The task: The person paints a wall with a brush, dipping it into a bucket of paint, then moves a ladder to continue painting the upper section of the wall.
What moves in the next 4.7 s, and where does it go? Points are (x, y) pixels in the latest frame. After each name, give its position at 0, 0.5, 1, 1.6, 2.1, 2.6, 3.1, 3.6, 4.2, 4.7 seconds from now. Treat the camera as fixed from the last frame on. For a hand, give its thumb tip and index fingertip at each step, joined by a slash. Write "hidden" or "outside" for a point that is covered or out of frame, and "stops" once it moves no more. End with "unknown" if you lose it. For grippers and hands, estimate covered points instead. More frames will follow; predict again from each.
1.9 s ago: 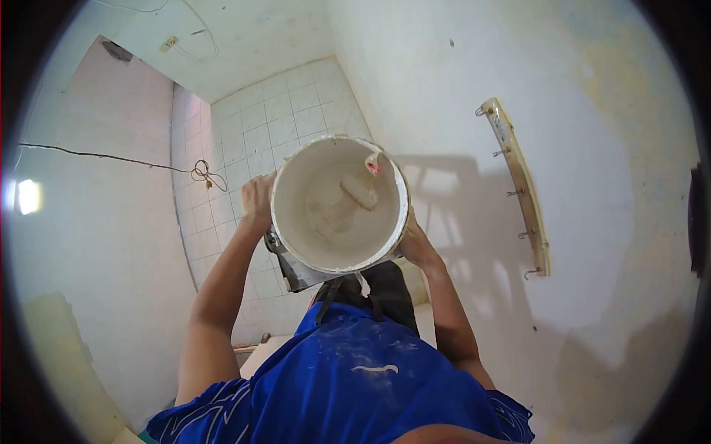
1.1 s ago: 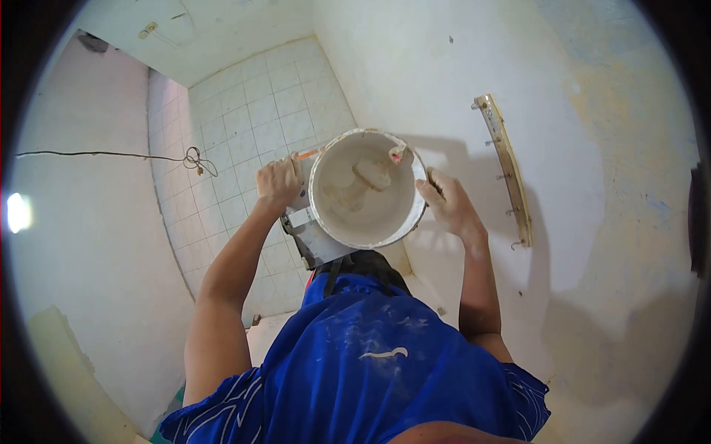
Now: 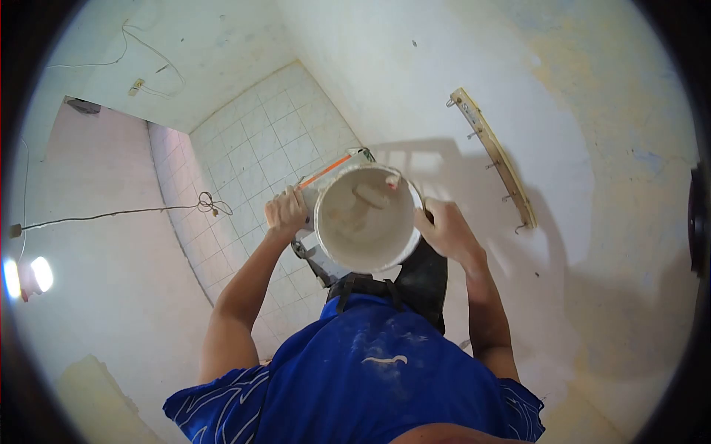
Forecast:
white paint bucket: (369, 219) (462, 198) (469, 196) (487, 217) (467, 197) (447, 154) (418, 91) (379, 70) (376, 69) (393, 60)
paintbrush with red-tipped handle: (379, 191) (483, 187) (486, 185) (505, 203) (487, 185) (469, 154) (441, 94) (403, 70) (391, 75) (382, 87)
left hand: (301, 192)/(295, 195) (334, 198)/(312, 180) (334, 197)/(311, 179) (358, 164)/(354, 149) (392, 110)/(380, 105) (434, 51)/(415, 76) (395, 6)/(368, 21) (345, 3)/(319, 23) (352, 7)/(331, 23) outside/(351, 8)
right hand: (416, 211)/(426, 217) (507, 214)/(506, 229) (516, 210)/(514, 226) (538, 237)/(532, 252) (518, 223)/(511, 239) (490, 190)/(480, 208) (471, 122)/(464, 150) (432, 78)/(434, 106) (420, 48)/(423, 44) (390, 73)/(393, 72)

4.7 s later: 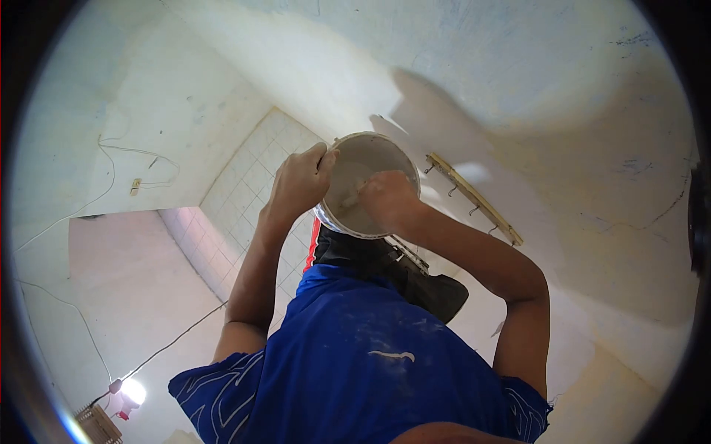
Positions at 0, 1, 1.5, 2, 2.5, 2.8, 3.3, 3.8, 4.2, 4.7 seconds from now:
white paint bucket: (367, 185) (352, 193) (358, 189) (368, 203) stops
paintbrush with red-tipped handle: (366, 193) (363, 190) (406, 196) (409, 204) (383, 203) (388, 206) (407, 207) (411, 209) (402, 216) (404, 214)
left hand: (332, 153)/(319, 169) (326, 161)/(315, 171) (329, 157)/(317, 169) (337, 167)/(322, 180) (342, 171)/(328, 182) (343, 169)/(331, 176) (342, 165)/(326, 178) (346, 170)/(331, 180) stops
right hand: (367, 205)/(369, 199) (376, 195)/(383, 188) (430, 216)/(435, 211) (433, 223)/(439, 216) (402, 215)/(408, 202) (406, 218)/(410, 203) (434, 206)/(430, 202) (430, 209)/(423, 202) (403, 215)/(409, 216) (405, 215)/(417, 219)

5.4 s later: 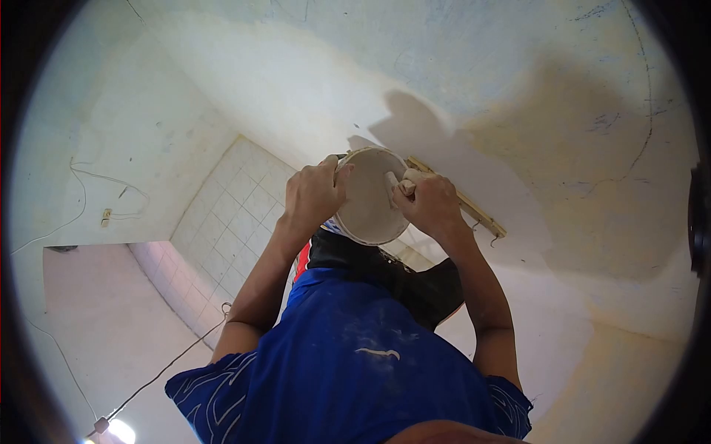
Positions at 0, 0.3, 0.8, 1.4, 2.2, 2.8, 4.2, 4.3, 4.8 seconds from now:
white paint bucket: (370, 196) (370, 196) (369, 192) (370, 193) (365, 194) (344, 196) (340, 186) stops
paintbrush with red-tipped handle: (401, 184) (400, 178) (402, 207) (383, 203) (592, 107) hidden hidden hidden hidden
left hand: (349, 166)/(332, 178) (349, 165)/(333, 176) (345, 161)/(329, 174) (346, 165)/(331, 177) (340, 162)/(325, 170) (312, 170)/(303, 178) (308, 158)/(301, 170) stops
right hand: (397, 189)/(411, 192) (405, 178)/(412, 183) (417, 239)/(413, 225) (398, 235)/(393, 223) (585, 140)/(603, 118) unknown

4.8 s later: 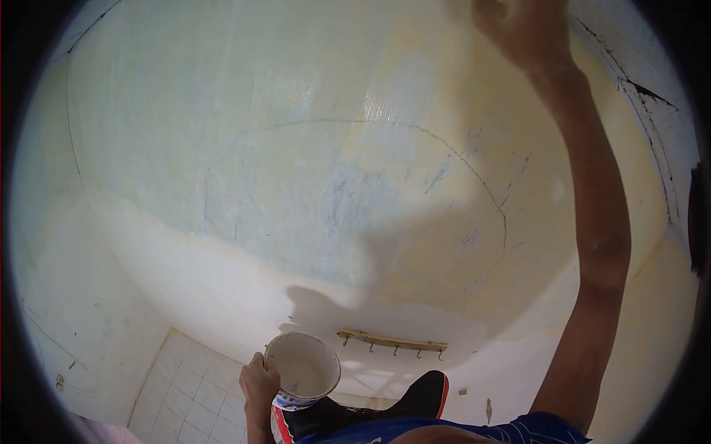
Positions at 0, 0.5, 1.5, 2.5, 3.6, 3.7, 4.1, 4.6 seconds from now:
paintbrush with red-tipped handle: (392, 132) (398, 106) hidden (432, 87) (350, 218) (407, 142) (416, 160) (376, 101)
right hand: outside (398, 89)/(404, 94) outside (415, 109)/(425, 100) (359, 224)/(353, 224) (416, 139)/(417, 137) (409, 169)/(417, 163) (370, 84)/(375, 88)

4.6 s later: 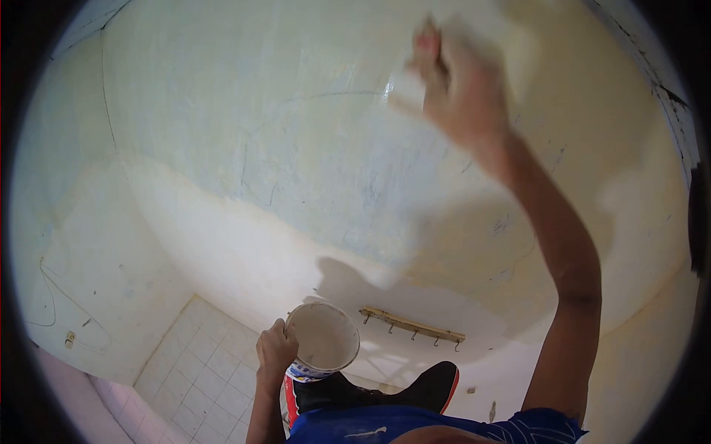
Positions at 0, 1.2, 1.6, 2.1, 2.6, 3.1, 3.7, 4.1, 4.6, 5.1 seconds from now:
white paint bucket: (321, 340) hidden (321, 341) (322, 341) (324, 342) (326, 342) (329, 344) stops
paintbrush with red-tipped handle: (419, 72) (298, 169) (388, 19) (351, 177) (303, 36) (439, 179) (522, 185) (370, 337) (327, 355) (335, 345)
right hand: (414, 55)/(418, 60) (271, 183)/(292, 177) outside (330, 183)/(343, 179) (289, 54)/(303, 42) (442, 167)/(448, 159) (519, 190)/(528, 188) (379, 334)/(380, 330) (334, 355)/(327, 353) (342, 345)/(337, 340)

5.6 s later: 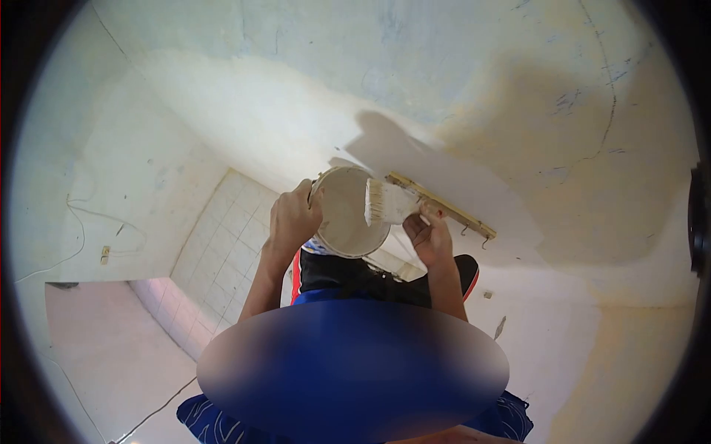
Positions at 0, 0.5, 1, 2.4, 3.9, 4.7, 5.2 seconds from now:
paintbrush with red-tipped handle: (402, 205) (529, 126) (462, 157) (461, 160) (470, 147) (504, 112) (488, 156)
right hand: (424, 206)/(419, 205) (526, 127)/(539, 128) (467, 161)/(469, 156) (450, 175)/(456, 177) (454, 167)/(460, 165) (476, 144)/(486, 142) (483, 169)/(484, 167)

